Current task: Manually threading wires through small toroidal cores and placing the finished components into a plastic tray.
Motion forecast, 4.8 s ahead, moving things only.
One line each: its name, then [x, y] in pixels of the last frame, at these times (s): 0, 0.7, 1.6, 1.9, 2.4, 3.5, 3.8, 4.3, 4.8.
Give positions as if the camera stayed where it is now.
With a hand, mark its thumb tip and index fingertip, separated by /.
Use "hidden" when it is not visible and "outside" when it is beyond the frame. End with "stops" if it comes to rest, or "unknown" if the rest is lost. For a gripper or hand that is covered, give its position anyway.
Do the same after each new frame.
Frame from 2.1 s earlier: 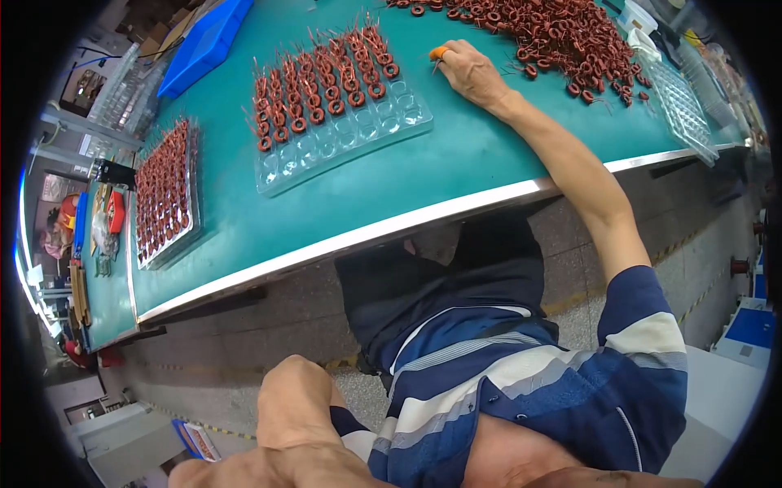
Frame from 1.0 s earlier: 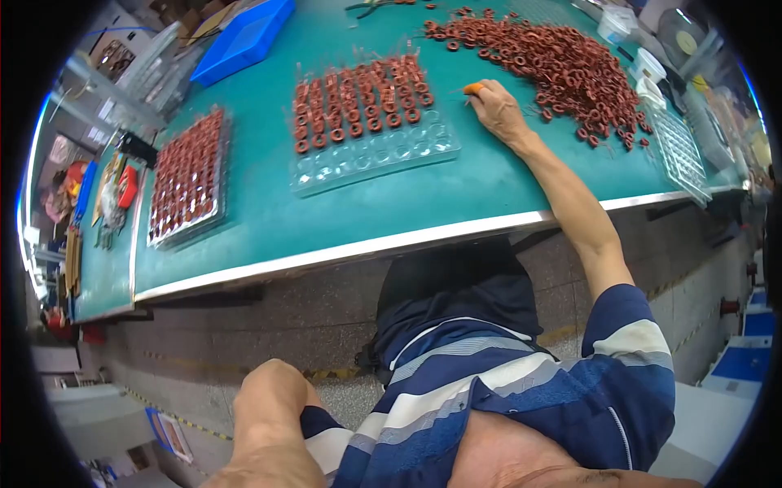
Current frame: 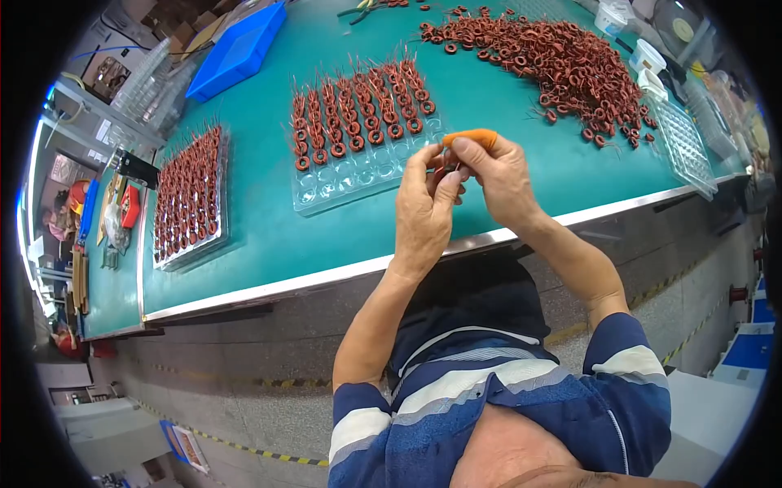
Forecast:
copper-wound toroidal coil: [441, 174] [453, 210] [445, 205] [438, 211] [442, 224] [448, 233] [456, 234] [455, 232] [453, 241]
left hand: [458, 175]/[443, 149] [449, 199]/[466, 198] [455, 208]/[459, 192] [449, 214]/[449, 195] [450, 228]/[452, 213] [460, 232]/[465, 224] [467, 232]/[471, 225] [467, 230]/[461, 212] [460, 256]/[460, 243]
right hand: [464, 140]/[449, 142] [473, 179]/[467, 176] [480, 168]/[466, 173] [475, 197]/[462, 201] [486, 190]/[479, 172] [485, 197]/[477, 201] [486, 188]/[478, 193] [479, 214]/[477, 220] [477, 225]/[474, 236]

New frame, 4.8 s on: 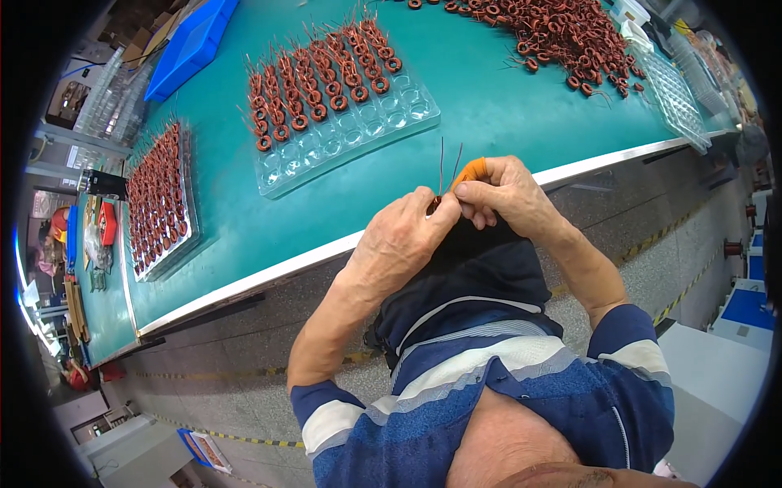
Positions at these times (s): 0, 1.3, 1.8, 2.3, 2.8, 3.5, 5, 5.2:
copper-wound toroidal coil: [435, 205] [421, 194] [431, 133] [401, 76] stops
copper-wound toroidal coil: hidden hidden hidden hidden hidden [460, 137] [436, 195] [422, 191]
left hand: [445, 220]/[443, 207] [430, 188]/[434, 176] [429, 180]/[406, 156] [430, 185]/[415, 161] [434, 184]/[428, 171] [468, 158]/[447, 122] [451, 197]/[434, 165] [440, 190]/[430, 162]
right hand: [460, 185]/[458, 197] [457, 174]/[462, 152] [449, 110]/[442, 103] [407, 54]/[402, 36] [522, 81]/[518, 69] [461, 117]/[458, 119] [450, 158]/[451, 145] [467, 221]/[462, 203]

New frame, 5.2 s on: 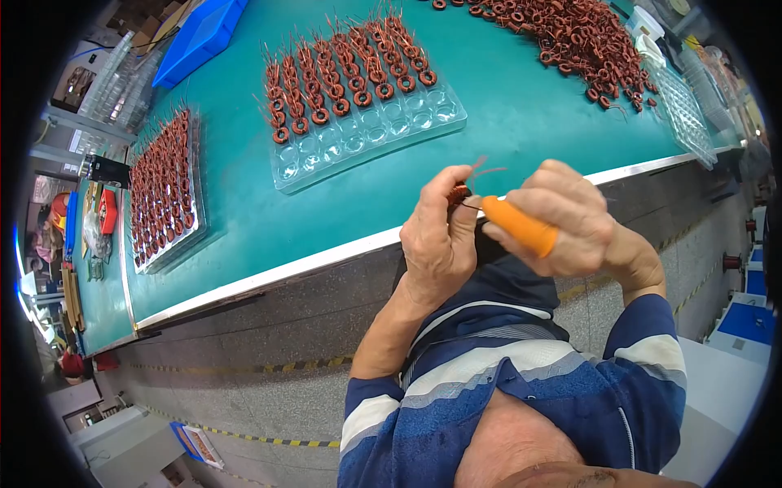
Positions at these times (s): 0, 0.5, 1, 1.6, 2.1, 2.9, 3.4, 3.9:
copper-wound toroidal coil: [456, 195] [467, 214] [461, 208] [454, 203] [457, 206] [455, 208] [443, 197] [452, 215]
left hand: [472, 195]/[463, 167] [488, 228]/[478, 195] [474, 210]/[471, 191] [471, 212]/[461, 184] [479, 214]/[465, 182] [468, 204]/[472, 197] [458, 191]/[454, 179] [464, 230]/[466, 193]
right hand: [500, 228]/[500, 211] [517, 193]/[513, 184] [504, 152]/[486, 161] [499, 158]/[485, 180] [486, 163]/[486, 164] [487, 179]/[472, 168] [488, 171]/[482, 167] [474, 182]/[471, 197]

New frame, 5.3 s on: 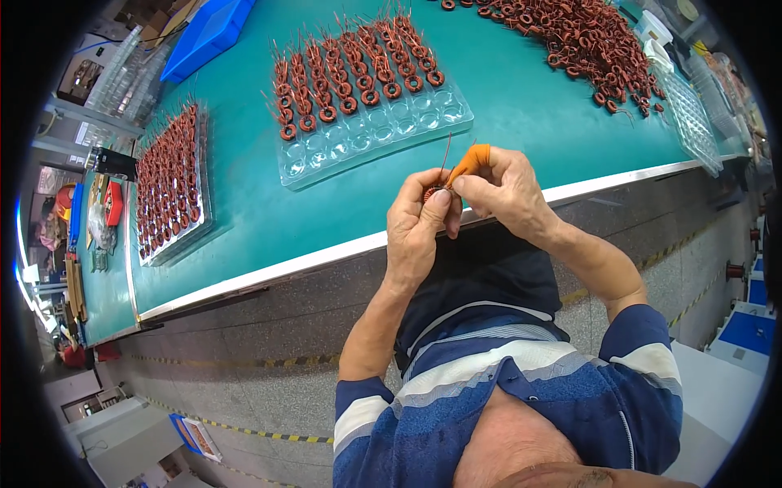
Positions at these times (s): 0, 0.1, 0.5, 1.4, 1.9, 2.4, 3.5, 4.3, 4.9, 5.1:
copper-wound toroidal coil: [434, 194] [432, 194] [439, 201] [431, 197] [444, 203] [436, 198] [444, 93] stops
copper-wound toroidal coil: hidden hidden hidden hidden hidden hidden hidden [461, 164] [468, 186] [445, 171]
left hand: [444, 190]/[451, 175] [444, 189]/[452, 177] [448, 199]/[455, 181] [432, 193]/[427, 169] [443, 197]/[450, 187] [451, 195]/[433, 170] [455, 207]/[441, 174] [472, 159]/[477, 146] [487, 198]/[478, 165] [464, 172]/[453, 150]
right hand: [460, 180]/[456, 185] [457, 179]/[456, 185] [460, 192]/[457, 191] [471, 162]/[462, 162] [472, 153]/[461, 166] [457, 183]/[462, 151] [496, 51]/[489, 29] [486, 171]/[470, 137] [482, 147]/[471, 150] [483, 177]/[485, 163]

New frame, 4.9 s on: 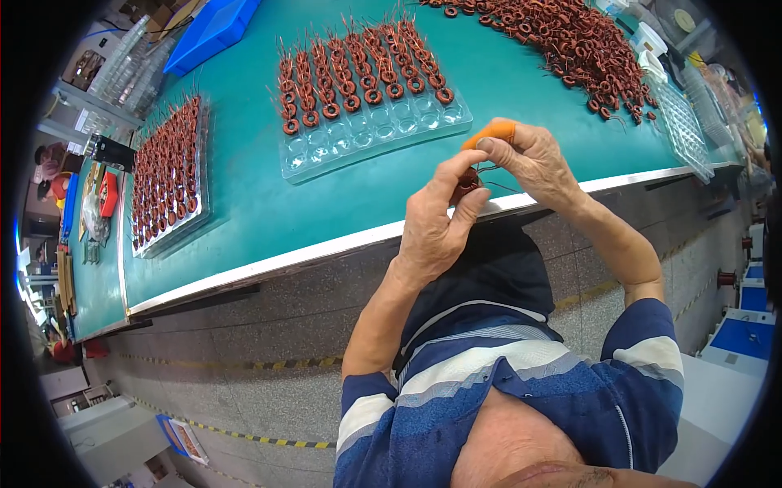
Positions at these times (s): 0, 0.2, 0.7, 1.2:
copper-wound toroidal coil: [466, 182] [444, 166] [426, 170] [426, 178]
left hand: [484, 193]/[475, 161] [462, 169]/[452, 147] [446, 173]/[437, 150] [441, 184]/[437, 164]
right hand: [480, 144]/[469, 148] [481, 171]/[483, 158] [483, 155]/[472, 155] [487, 142]/[469, 151]

